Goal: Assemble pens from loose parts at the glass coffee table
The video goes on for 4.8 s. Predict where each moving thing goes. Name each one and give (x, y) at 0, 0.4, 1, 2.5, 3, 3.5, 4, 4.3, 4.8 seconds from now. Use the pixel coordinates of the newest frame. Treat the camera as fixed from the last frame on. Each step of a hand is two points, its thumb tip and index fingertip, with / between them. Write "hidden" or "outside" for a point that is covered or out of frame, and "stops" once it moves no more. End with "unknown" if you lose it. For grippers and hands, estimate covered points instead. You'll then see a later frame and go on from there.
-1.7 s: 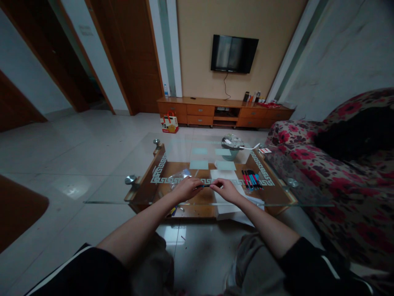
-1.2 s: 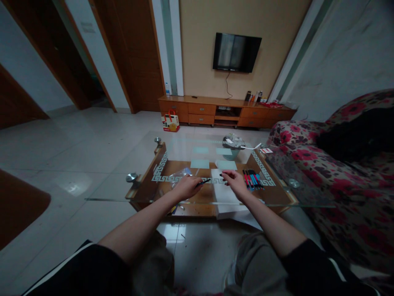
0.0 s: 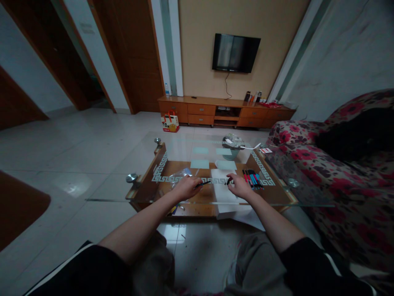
slim black pen section: hidden hidden hidden (214, 184) (214, 183) (214, 183) (211, 181) (213, 178) (225, 172)
left hand: (203, 187)/(201, 186) (205, 189)/(205, 188) (206, 188)/(207, 188) (205, 189)/(208, 185) (205, 186)/(209, 184) (205, 186)/(207, 185) (202, 186)/(210, 179) stops
right hand: (230, 185)/(227, 177) (214, 182)/(214, 187) (212, 186)/(213, 192) (212, 186)/(213, 183) (212, 184)/(213, 182) (213, 184)/(214, 182) (213, 182)/(214, 182) (217, 177)/(217, 179) (228, 172)/(227, 171)

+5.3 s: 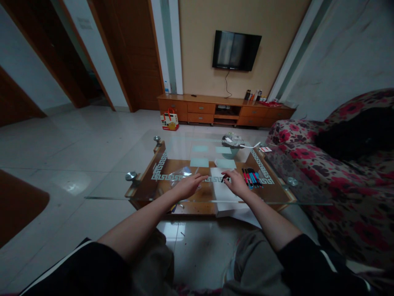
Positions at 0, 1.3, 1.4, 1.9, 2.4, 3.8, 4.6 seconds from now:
blue and black pen barrel: hidden (205, 180) (205, 180) (197, 186) (196, 187) stops
left hand: (199, 184)/(208, 177) (201, 185)/(207, 182) (201, 185)/(207, 182) (198, 184)/(202, 180) (197, 184)/(201, 181) (195, 183)/(200, 177) (194, 185)/(199, 174)
right hand: (225, 180)/(222, 175) (213, 183)/(212, 181) (213, 183)/(212, 182) (219, 179)/(219, 178) (218, 182)/(218, 181) stops

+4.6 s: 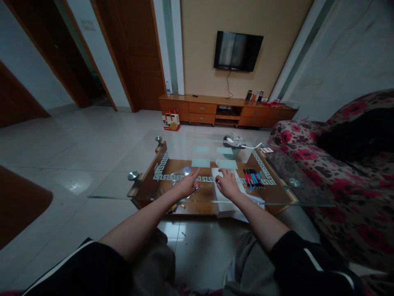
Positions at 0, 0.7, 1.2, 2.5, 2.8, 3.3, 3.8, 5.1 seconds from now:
blue and black pen barrel: (196, 188) hidden hidden (204, 186) stops
left hand: (195, 185)/(201, 174) (200, 182)/(207, 178) (204, 183)/(208, 183) (202, 187)/(204, 187) (202, 188)/(205, 188) (202, 186)/(201, 185) (196, 180)/(198, 179) (201, 189)/(204, 187)
right hand: (218, 182)/(217, 181) (213, 179)/(210, 181) (212, 185)/(209, 182) (214, 187)/(209, 186) (218, 188)/(212, 186) (224, 176)/(221, 175) (224, 177)/(219, 175) (218, 189)/(217, 190)

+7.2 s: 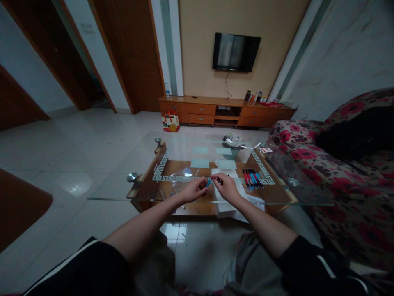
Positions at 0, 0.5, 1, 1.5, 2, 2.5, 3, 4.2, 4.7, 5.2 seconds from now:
blue and black pen barrel: (207, 186) (207, 185) (208, 183) (202, 180) stops
left hand: (209, 190)/(208, 188) (209, 189)/(208, 187) (209, 188)/(208, 186) (205, 182)/(204, 181) (204, 181)/(204, 174) (204, 181)/(204, 172) (204, 182)/(205, 172) (204, 182)/(205, 172) (204, 182)/(205, 176) (203, 181)/(203, 178)
right hand: (214, 179)/(211, 179) (213, 180)/(209, 179) (214, 179)/(209, 179) (237, 172)/(234, 170) (232, 174)/(228, 173) (229, 177)/(226, 174) (220, 183)/(218, 182) (216, 183)/(216, 183) (216, 179)/(215, 179) (216, 178)/(214, 178)

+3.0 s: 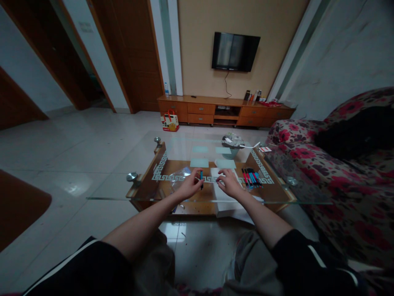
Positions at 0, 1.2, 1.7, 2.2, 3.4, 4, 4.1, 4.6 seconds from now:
right hand: (219, 183)/(217, 182) (216, 182)/(215, 183) (215, 178)/(214, 178) (215, 177)/(213, 177) (215, 176)/(214, 177) (217, 174)/(215, 176) (216, 174)/(215, 176) (223, 169)/(221, 170)

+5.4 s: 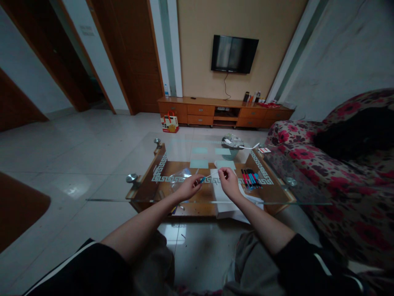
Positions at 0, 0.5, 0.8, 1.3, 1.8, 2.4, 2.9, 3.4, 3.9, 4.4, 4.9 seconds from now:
blue and black pen barrel: (201, 181) (202, 182) (202, 182) (202, 182) (203, 182) (206, 183) (205, 192) (206, 192) (204, 190) stops
left hand: (202, 185)/(206, 179) (203, 186)/(207, 184) (204, 185)/(207, 184) (204, 184)/(206, 184) (204, 184)/(206, 183) (208, 187)/(209, 185) (209, 189)/(210, 189) (210, 189)/(212, 184) (208, 186)/(207, 183) stops
right hand: (221, 171)/(219, 172) (216, 175)/(215, 177) (216, 175)/(215, 177) (214, 176)/(214, 178) (213, 177)/(212, 179) (213, 176)/(212, 179) (209, 181)/(211, 185) (216, 173)/(217, 180) (233, 179)/(229, 175) (221, 179)/(217, 175) (218, 184)/(215, 182)

